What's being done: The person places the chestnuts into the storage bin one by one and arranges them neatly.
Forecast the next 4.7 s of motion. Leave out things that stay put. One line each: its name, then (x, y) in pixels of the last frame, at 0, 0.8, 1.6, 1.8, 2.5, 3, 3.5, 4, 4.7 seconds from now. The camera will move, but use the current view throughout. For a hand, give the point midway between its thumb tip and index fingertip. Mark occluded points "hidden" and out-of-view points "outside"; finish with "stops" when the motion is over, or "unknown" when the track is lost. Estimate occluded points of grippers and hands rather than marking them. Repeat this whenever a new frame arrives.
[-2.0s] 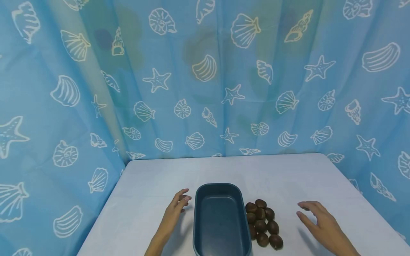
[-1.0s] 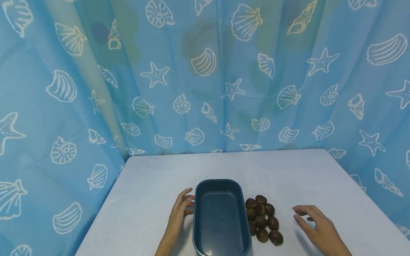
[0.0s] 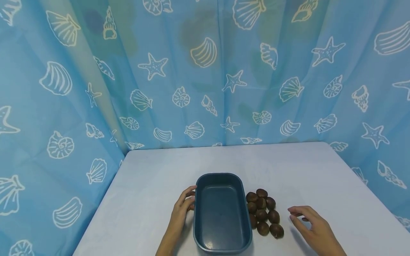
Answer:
brown chestnut: (277, 230) (277, 230) (277, 230) (277, 230) (279, 232) (280, 223) (277, 215) (272, 207) (262, 200)
right hand: (287, 209) (281, 215) (276, 225) (276, 226) (278, 229) (280, 220) (277, 212) (272, 204) (262, 198)

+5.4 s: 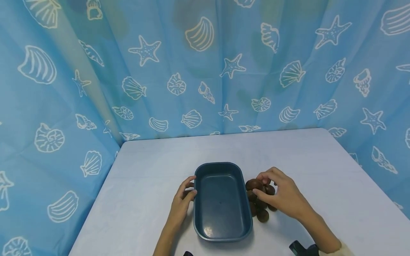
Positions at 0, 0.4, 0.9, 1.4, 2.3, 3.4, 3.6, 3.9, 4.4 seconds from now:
brown chestnut: (256, 185) (251, 184) (247, 182) (243, 182) (236, 180) (229, 179) (228, 178) (226, 176) (222, 176)
right hand: (256, 183) (253, 182) (248, 180) (244, 181) (237, 179) (231, 178) (230, 177) (228, 176) (224, 176)

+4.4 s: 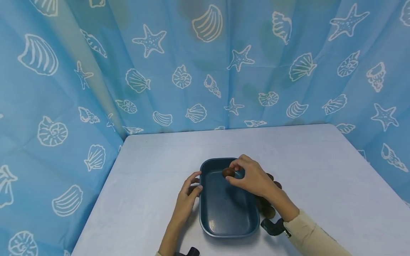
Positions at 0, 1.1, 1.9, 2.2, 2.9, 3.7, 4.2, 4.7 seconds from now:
brown chestnut: (228, 173) (219, 170) (214, 173) (213, 174) stops
right hand: (230, 172) (222, 169) (215, 173) (215, 173) (214, 174) (228, 171) (248, 178) (264, 185)

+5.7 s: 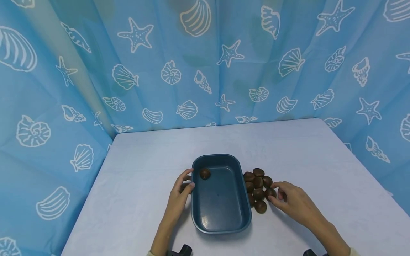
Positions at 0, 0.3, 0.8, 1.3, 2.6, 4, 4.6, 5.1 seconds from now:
brown chestnut: (270, 194) (271, 194) (271, 194) (269, 187) (243, 175) (216, 163) (213, 163) (216, 167)
right hand: (271, 191) (271, 191) (271, 192) (270, 186) (244, 175) (218, 163) (215, 163) (217, 167)

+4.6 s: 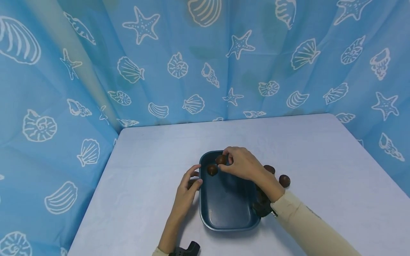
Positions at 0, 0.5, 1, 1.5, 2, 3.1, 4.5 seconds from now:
brown chestnut: (221, 160) (223, 164) (224, 169) stops
right hand: (223, 160) (225, 164) (226, 170) (223, 163) (240, 159) (286, 178) (286, 181)

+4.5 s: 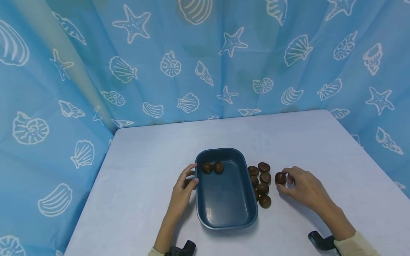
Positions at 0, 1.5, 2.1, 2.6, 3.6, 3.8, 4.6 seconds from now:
brown chestnut: (281, 178) (254, 169) (237, 169) (227, 168) (209, 164) (208, 164) (207, 175)
right hand: (281, 178) (254, 170) (238, 171) (228, 169) (211, 164) (211, 165) (209, 177)

